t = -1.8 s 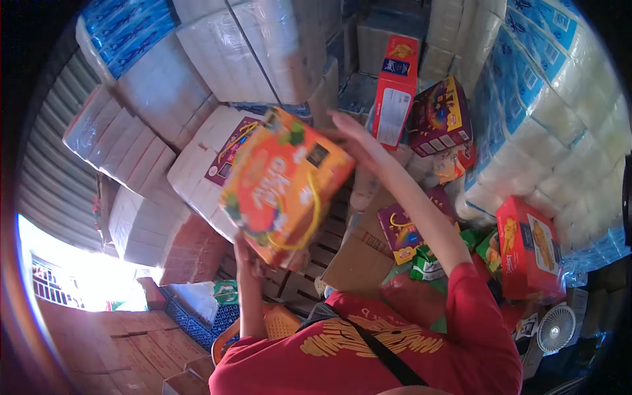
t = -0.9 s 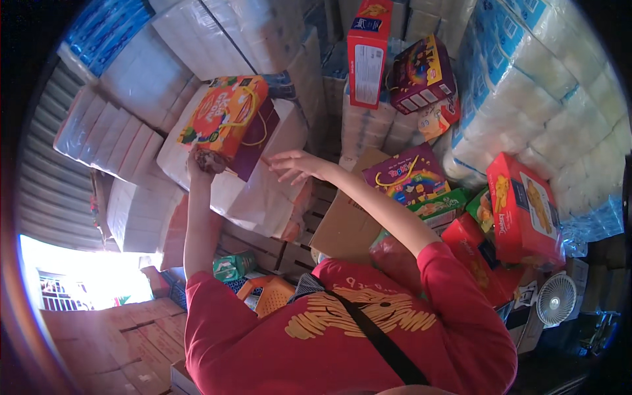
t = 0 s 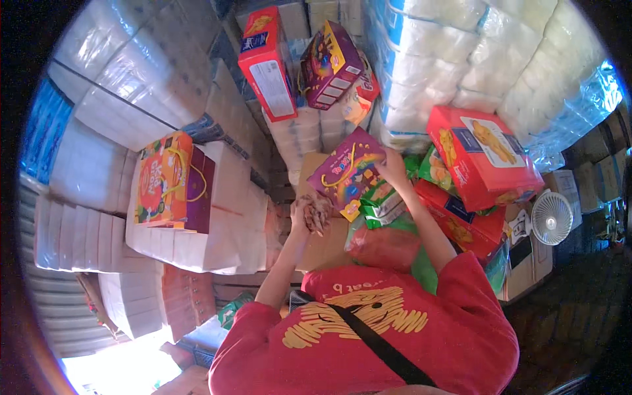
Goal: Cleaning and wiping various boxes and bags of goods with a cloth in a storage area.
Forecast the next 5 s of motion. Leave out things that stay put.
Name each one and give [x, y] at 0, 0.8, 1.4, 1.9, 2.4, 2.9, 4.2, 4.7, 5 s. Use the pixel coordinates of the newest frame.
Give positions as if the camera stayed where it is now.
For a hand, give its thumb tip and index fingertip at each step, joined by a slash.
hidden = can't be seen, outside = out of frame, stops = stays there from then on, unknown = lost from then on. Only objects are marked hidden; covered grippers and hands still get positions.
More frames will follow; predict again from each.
purple TopKids gift box: [351, 173] [332, 183] [334, 185] [339, 196] [338, 198] [368, 153] [375, 157] [379, 157] [404, 127]
pinkish-brown wiping cloth: [316, 212] [315, 231] [317, 230] [318, 230] [313, 224] [282, 110] [314, 121] [321, 96] [330, 128]
left hand: [309, 201]/[309, 198] [308, 215]/[304, 207] [308, 216]/[304, 207] [309, 214]/[304, 206] [303, 207]/[295, 205] [284, 121]/[265, 79] [332, 144]/[316, 112] [338, 97]/[321, 65] [343, 123]/[327, 85]
right hand: [371, 161]/[380, 150] [341, 180]/[348, 156] [337, 173]/[354, 155] [350, 214]/[357, 168] [350, 215]/[362, 179] [441, 179]/[429, 168] [443, 179]/[423, 165] [451, 179]/[435, 168] [454, 160]/[432, 142]

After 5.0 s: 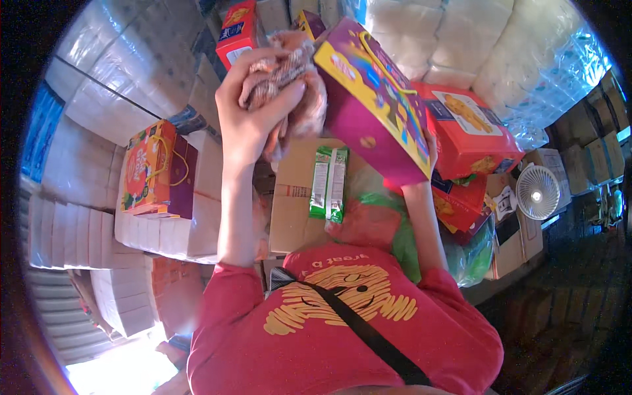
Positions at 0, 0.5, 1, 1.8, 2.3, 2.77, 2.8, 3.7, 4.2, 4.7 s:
purple TopKids gift box: [375, 104] [369, 86] [362, 80] [346, 66] [381, 75] [406, 77] [404, 76] [382, 109] stops
pinkish-brown wiping cloth: [288, 91] [309, 49] [293, 25] [373, 106] [279, 38] [334, 50] [354, 64] [330, 36] [308, 35] [310, 42]
left hand: [299, 85]/[285, 54] [340, 63]/[317, 41] [324, 29]/[307, 11] [389, 135]/[403, 113] [292, 39]/[258, 18] [347, 72]/[330, 31] [363, 89]/[356, 49] [353, 51]/[339, 29] [335, 46]/[309, 21] [338, 59]/[309, 30]
right hand: [427, 134]/[405, 117] [418, 109]/[394, 94] [413, 98]/[386, 83] [410, 104]/[384, 90] [444, 106]/[425, 93] [450, 110]/[442, 102] [448, 109]/[439, 101] [413, 137]/[430, 110] [403, 140]/[428, 105] [409, 137]/[428, 106]

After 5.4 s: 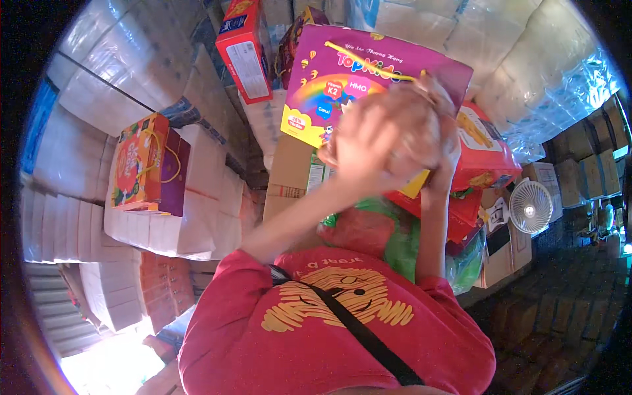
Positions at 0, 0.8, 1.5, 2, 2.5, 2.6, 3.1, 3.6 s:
purple TopKids gift box: [373, 101] [383, 84] [384, 85] [383, 100] [378, 120] [380, 122] [380, 107] [378, 118]
pinkish-brown wiping cloth: [410, 128] [344, 83] [409, 163] [342, 99] [325, 35] [342, 37] [401, 124] [373, 110]
left hand: [405, 143]/[405, 103] [352, 94]/[345, 72] [387, 164]/[389, 134] [346, 119]/[326, 80] [312, 24]/[286, 1] [352, 55]/[326, 24] [379, 121]/[375, 95] [364, 121]/[354, 93]
right hand: [428, 134]/[442, 111] [439, 122]/[440, 98] [436, 126]/[442, 105] [425, 139]/[444, 110] [417, 154]/[442, 118] [415, 155]/[441, 117] [416, 146]/[441, 115] [407, 152]/[433, 120]

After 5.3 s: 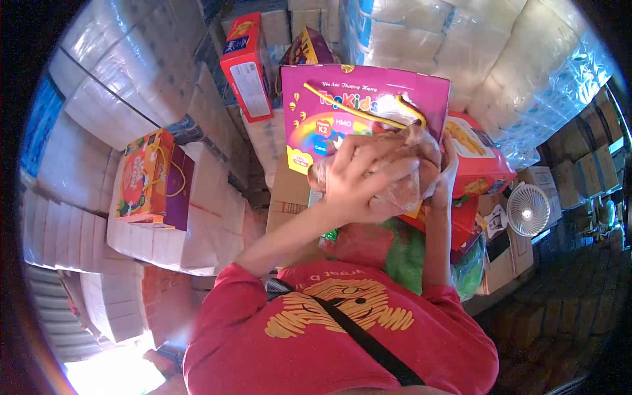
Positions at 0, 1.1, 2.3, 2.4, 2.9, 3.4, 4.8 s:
purple TopKids gift box: [363, 133] [414, 111] [438, 84] [438, 88] [442, 89] [436, 85] hidden
pinkish-brown wiping cloth: [400, 173] [362, 156] [431, 121] [447, 69] [383, 77] [363, 53] [439, 48]
left hand: [381, 167]/[393, 152] [361, 177]/[358, 141] [428, 135]/[431, 107] [439, 90]/[433, 56] [385, 85]/[375, 66] [372, 42]/[351, 34] [444, 62]/[428, 31]
right hand: [412, 155]/[433, 127] [452, 152]/[475, 125] [450, 109]/[481, 106] [455, 103]/[481, 100] [466, 101]/[510, 91] [455, 100]/[491, 78] unknown

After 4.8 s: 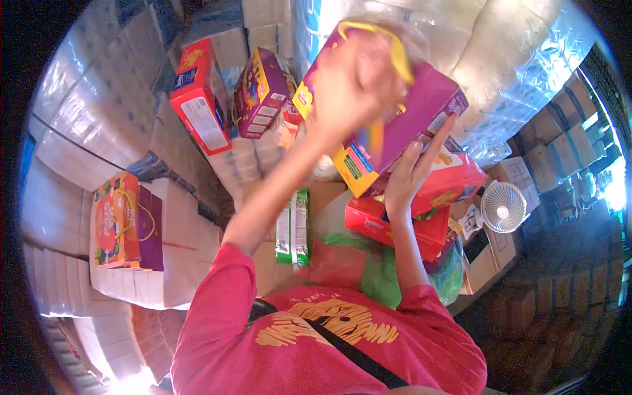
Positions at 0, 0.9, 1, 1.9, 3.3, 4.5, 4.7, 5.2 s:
purple TopKids gift box: hidden [381, 103] [381, 103] [393, 108] [390, 110] [395, 112] [396, 108] [400, 110]
pinkish-brown wiping cloth: [387, 61] [400, 141] [402, 143] [383, 122] [400, 69] [336, 52] [346, 103] [382, 192]
left hand: [394, 77]/[374, 44] [393, 161]/[382, 118] [397, 160]/[393, 117] [382, 133]/[371, 104] [387, 85]/[380, 52] [342, 56]/[323, 37] [344, 102]/[333, 81] [378, 209]/[376, 175]

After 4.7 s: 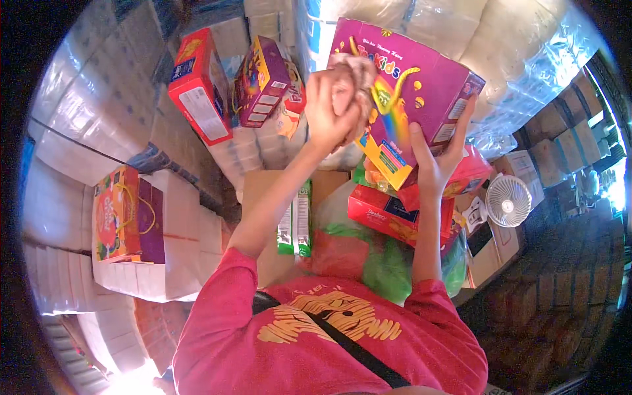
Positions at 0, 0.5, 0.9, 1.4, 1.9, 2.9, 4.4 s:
purple TopKids gift box: [403, 97] [407, 99] [442, 112] [416, 128] [409, 144] [397, 132] [368, 128]
pinkish-brown wiping cloth: [351, 91] [386, 183] [307, 129] [335, 55] [440, 114] [376, 79] [304, 84]
left hand: [348, 90]/[337, 68] [383, 200]/[381, 165] [298, 143]/[283, 105] [336, 37]/outside [428, 119]/[445, 90] [382, 86]/[384, 61] [325, 71]/[322, 55]
right hand: [412, 124]/[472, 96] [424, 125]/[478, 93] [447, 161]/[507, 130] [422, 166]/[468, 136] [412, 174]/[448, 141] [400, 172]/[429, 134] [387, 176]/[408, 135]

